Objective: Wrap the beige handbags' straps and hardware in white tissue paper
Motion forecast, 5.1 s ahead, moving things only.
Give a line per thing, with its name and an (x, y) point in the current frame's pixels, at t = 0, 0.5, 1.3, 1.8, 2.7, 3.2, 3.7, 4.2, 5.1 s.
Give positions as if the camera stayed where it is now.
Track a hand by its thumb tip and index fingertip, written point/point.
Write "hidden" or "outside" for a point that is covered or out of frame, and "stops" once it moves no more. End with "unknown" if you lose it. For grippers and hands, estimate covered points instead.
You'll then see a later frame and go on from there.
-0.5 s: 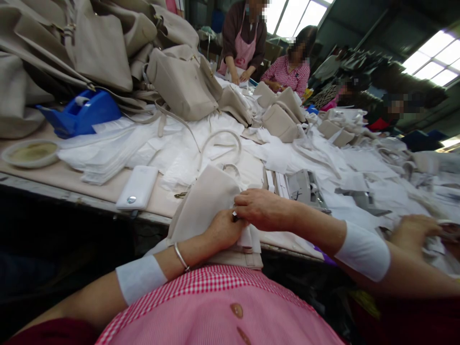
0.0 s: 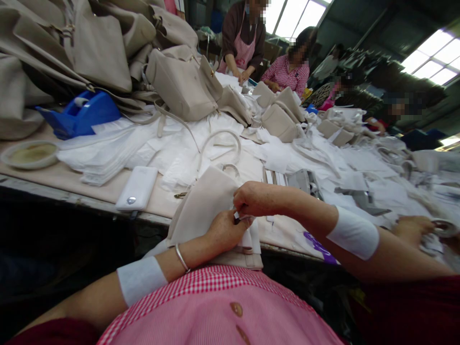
right hand: (244, 211)/(241, 217) (241, 214)/(242, 213) (242, 217)/(239, 215) (250, 213)/(242, 218) (248, 225)/(241, 218) (251, 220)/(242, 215) (250, 216)/(249, 220) (247, 214)/(251, 219) unknown

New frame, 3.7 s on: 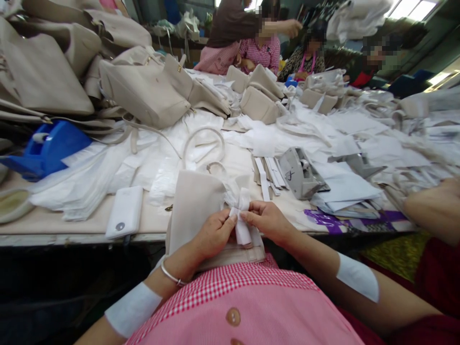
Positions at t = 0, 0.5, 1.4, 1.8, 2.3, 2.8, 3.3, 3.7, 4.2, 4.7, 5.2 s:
left hand: (241, 215)/(242, 225) (238, 215)/(238, 227) (240, 214)/(239, 218) (241, 213)/(239, 218) (236, 216)/(236, 223) (235, 217)/(236, 224) (235, 220)/(232, 224) (235, 220)/(231, 225) (235, 213)/(234, 221) (237, 211)/(236, 218) (237, 212)/(237, 217)

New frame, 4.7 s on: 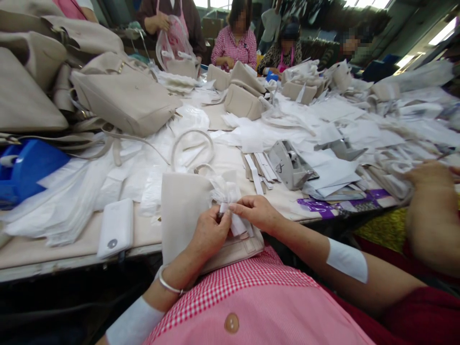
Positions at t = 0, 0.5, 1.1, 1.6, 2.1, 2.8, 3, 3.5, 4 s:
white tissue paper sheet: hidden hidden hidden hidden hidden hidden hidden (154, 148) (224, 185)
left hand: (231, 211)/(231, 218) (232, 212)/(233, 217) (236, 216)/(233, 213) (225, 207)/(225, 203) (217, 211)/(218, 208) (157, 171)/(155, 174) (167, 178)/(163, 182) (148, 149)/(149, 148) (228, 247)/(230, 221)
right hand: (229, 207)/(235, 215) (232, 211)/(243, 217) (227, 204)/(239, 205) (230, 201)/(232, 205) (230, 202)/(233, 204) (227, 204)/(230, 198) (227, 204)/(229, 201) (230, 199)/(232, 192) (225, 202)/(224, 206)

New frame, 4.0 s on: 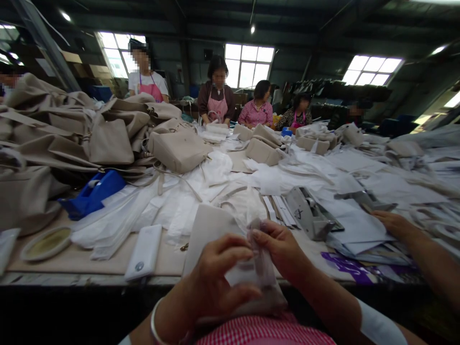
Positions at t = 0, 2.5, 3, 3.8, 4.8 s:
white tissue paper sheet: (252, 222) (240, 216) (232, 214) (230, 215) (228, 221)
left hand: (255, 278)/(256, 256) (242, 242)/(238, 251) (232, 249)/(238, 251) (233, 256)/(237, 258) (230, 253)/(230, 262)
right hand: (252, 237)/(250, 241) (242, 249)/(241, 252) (234, 246)/(236, 252) (234, 239)/(243, 253) (224, 261)/(227, 267)

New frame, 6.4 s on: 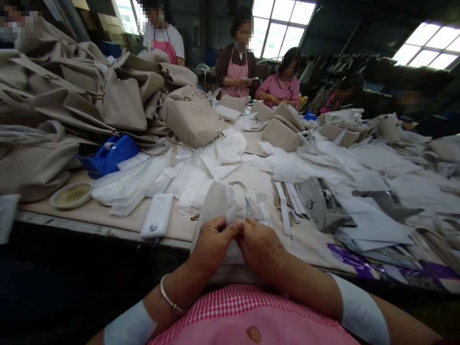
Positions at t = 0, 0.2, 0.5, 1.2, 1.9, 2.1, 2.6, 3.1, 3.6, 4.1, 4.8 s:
white tissue paper sheet: (239, 209) (234, 212) (232, 218) (225, 215) (232, 217) (228, 218) (230, 216) (231, 214) (230, 215) hidden hidden
left hand: (241, 222)/(239, 231) (238, 228)/(238, 233) (237, 235)/(240, 234) (234, 225)/(234, 232) (202, 246)/(194, 257) (200, 249)/(191, 261) (177, 276)/(195, 264) (207, 251)/(197, 263) (205, 246)/(202, 256) (220, 251)/(224, 250) (222, 247)/(225, 248)
right hand: (238, 233)/(236, 238) (237, 231)/(243, 239) (235, 215)/(241, 222) (230, 211)/(235, 220) (226, 211)/(235, 218) (226, 210)/(234, 218) (226, 211)/(233, 219) (225, 211)/(234, 218) (223, 215)/(228, 221) (223, 232)/(231, 236) (224, 246)/(223, 244)

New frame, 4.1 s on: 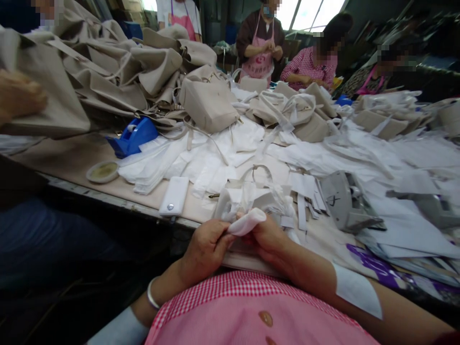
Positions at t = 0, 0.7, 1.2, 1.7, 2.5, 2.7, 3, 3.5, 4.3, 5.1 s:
left hand: (233, 236)/(236, 235) (235, 233)/(237, 234) (241, 232)/(242, 233) (241, 233)/(239, 239) (244, 242)/(236, 240) (243, 238)/(236, 237) (243, 237)/(236, 236) (238, 232)/(235, 236) (237, 214)/(235, 225) (241, 232)/(235, 238)
right hand: (237, 218)/(244, 223) (237, 232)/(235, 230) (235, 219)/(238, 226) (248, 216)/(255, 233) (231, 194)/(227, 198) (234, 195)/(223, 190) (237, 199)/(230, 193) (240, 174)/(237, 170) (253, 182)/(254, 184) (245, 211)/(255, 218)

